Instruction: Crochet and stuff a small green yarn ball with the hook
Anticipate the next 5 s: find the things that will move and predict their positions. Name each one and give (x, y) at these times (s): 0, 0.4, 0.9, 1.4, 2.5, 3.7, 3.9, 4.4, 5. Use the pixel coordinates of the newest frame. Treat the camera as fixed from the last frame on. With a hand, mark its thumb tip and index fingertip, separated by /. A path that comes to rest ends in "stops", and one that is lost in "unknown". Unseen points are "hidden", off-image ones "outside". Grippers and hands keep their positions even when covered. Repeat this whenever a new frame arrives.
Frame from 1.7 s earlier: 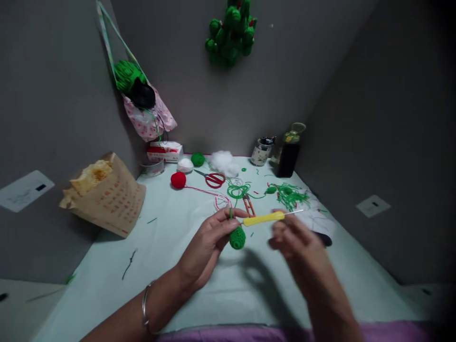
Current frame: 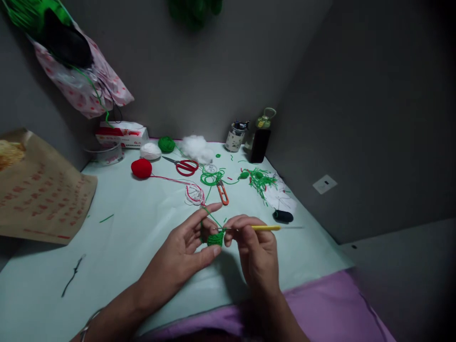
yellow-handled crochet hook: (264, 228) (268, 222) (276, 255) (276, 238) (265, 223) (239, 295) (262, 283) (277, 235) (246, 290)
left hand: (223, 245)/(221, 204) (220, 236)/(222, 209) (218, 240)/(218, 212) (218, 233)/(219, 207) (223, 242)/(225, 213) (224, 238)/(222, 211) (227, 243)/(225, 212) (220, 242)/(225, 218) (223, 235)/(227, 217)
right hand: (243, 226)/(234, 228) (251, 225)/(240, 232) (241, 247)/(228, 248) (246, 234)/(234, 237) (247, 223)/(236, 228) (225, 254)/(213, 246) (232, 254)/(223, 244) (253, 235)/(243, 239) (229, 249)/(219, 242)

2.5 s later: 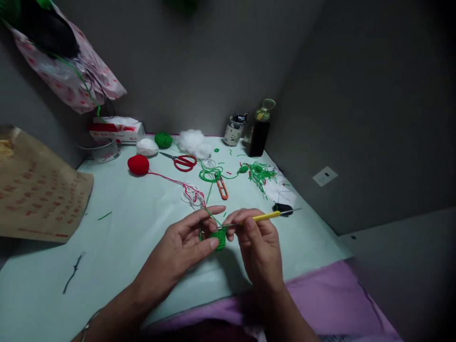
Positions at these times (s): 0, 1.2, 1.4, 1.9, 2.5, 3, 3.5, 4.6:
yellow-handled crochet hook: (265, 217) (240, 287) (263, 275) (278, 227) (246, 282) (256, 235) (247, 203) (229, 225)
small green crocheted ball: (219, 239) (222, 232) (221, 234) (216, 242) (217, 237) (219, 242) (211, 234) (181, 200)
left hand: (223, 236)/(225, 208) (224, 233)/(222, 206) (226, 237)/(224, 206) (220, 237)/(225, 212) (222, 230)/(226, 211) (224, 236)/(207, 231) (221, 224)/(219, 232) (184, 192)/(182, 195)
right hand: (247, 217)/(235, 222) (225, 248)/(212, 241) (232, 248)/(223, 239) (253, 228)/(243, 233) (229, 243)/(219, 236) (226, 226)/(219, 226) (227, 197)/(220, 196) unknown

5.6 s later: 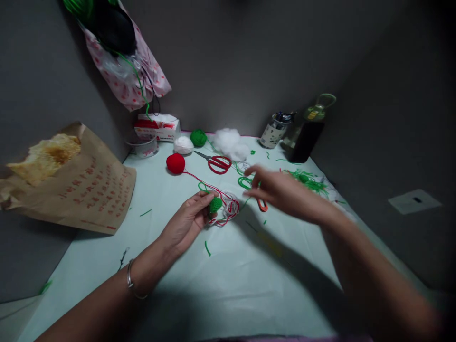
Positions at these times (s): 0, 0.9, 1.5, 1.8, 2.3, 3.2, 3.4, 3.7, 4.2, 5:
small green crocheted ball: (216, 204) (218, 223) (218, 214) (218, 210) (220, 209) (224, 206) (222, 214) (221, 210) (222, 211) (218, 208)
left hand: (216, 194)/(212, 196) (237, 227)/(230, 228) (227, 213)/(221, 209) (216, 213)/(221, 213) (219, 216)/(226, 210) (224, 200)/(229, 200) (229, 209)/(226, 209) (225, 209)/(217, 206) (223, 214)/(223, 212) (223, 204)/(219, 201)
right hand: (248, 183)/(246, 178) (238, 209)/(240, 213) (239, 219)/(231, 220) (253, 215)/(254, 227) (226, 210)/(230, 221) (232, 207)/(234, 219) (229, 210)/(233, 221) (237, 207)/(241, 217) (240, 205)/(234, 185) (227, 211)/(228, 211)

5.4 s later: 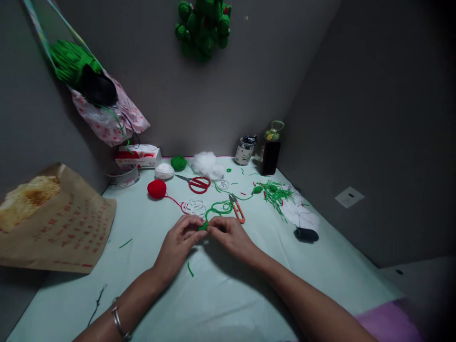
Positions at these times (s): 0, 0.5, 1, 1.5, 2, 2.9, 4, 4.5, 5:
small green crocheted ball: (203, 227) (200, 229) (208, 237) (228, 254) (228, 254) (228, 254) (217, 236) (209, 224) (210, 221)
small tuft of white stuffing: hidden hidden hidden hidden (221, 156) (239, 159) (205, 231) (202, 241) (198, 242)
left hand: (205, 228)/(203, 228) (200, 231)/(203, 229) (207, 228)/(206, 226) (215, 173)/(215, 167) unknown
right hand: (208, 229)/(209, 239) (203, 236)/(198, 237) (215, 232)/(212, 233) (216, 170)/(217, 163) (219, 149)/(221, 155) (237, 153)/(238, 156) (225, 238)/(225, 241) unknown

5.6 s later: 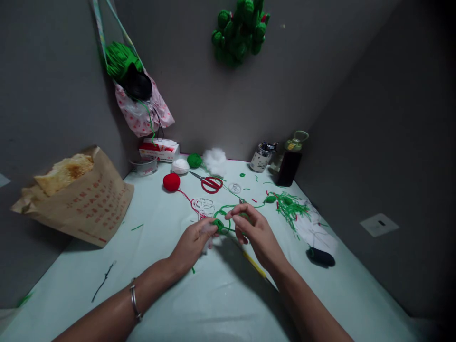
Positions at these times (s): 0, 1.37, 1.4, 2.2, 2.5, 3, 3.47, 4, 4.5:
small green crocheted ball: (217, 225) hidden hidden (227, 235) (227, 234) (227, 232) (227, 231) (220, 222) (215, 223)
small tuft of white stuffing: (209, 237) (216, 231) (216, 231) (208, 230) (210, 233) (207, 227) (211, 232) (216, 239) (215, 242)
left hand: (220, 226)/(222, 231) (218, 231)/(214, 220) (218, 231)/(214, 221) (213, 235)/(211, 228) (216, 230)/(215, 224) (210, 232)/(208, 226) (215, 229)/(212, 224) (221, 227)/(215, 225) (219, 228)/(211, 227)
right hand: (231, 216)/(232, 217) (222, 225)/(216, 226) (222, 225)/(216, 226) (218, 231)/(216, 235) (221, 232)/(220, 237) (218, 234)/(218, 241) (220, 230)/(224, 236) (226, 231)/(228, 236) (221, 234)/(227, 237)

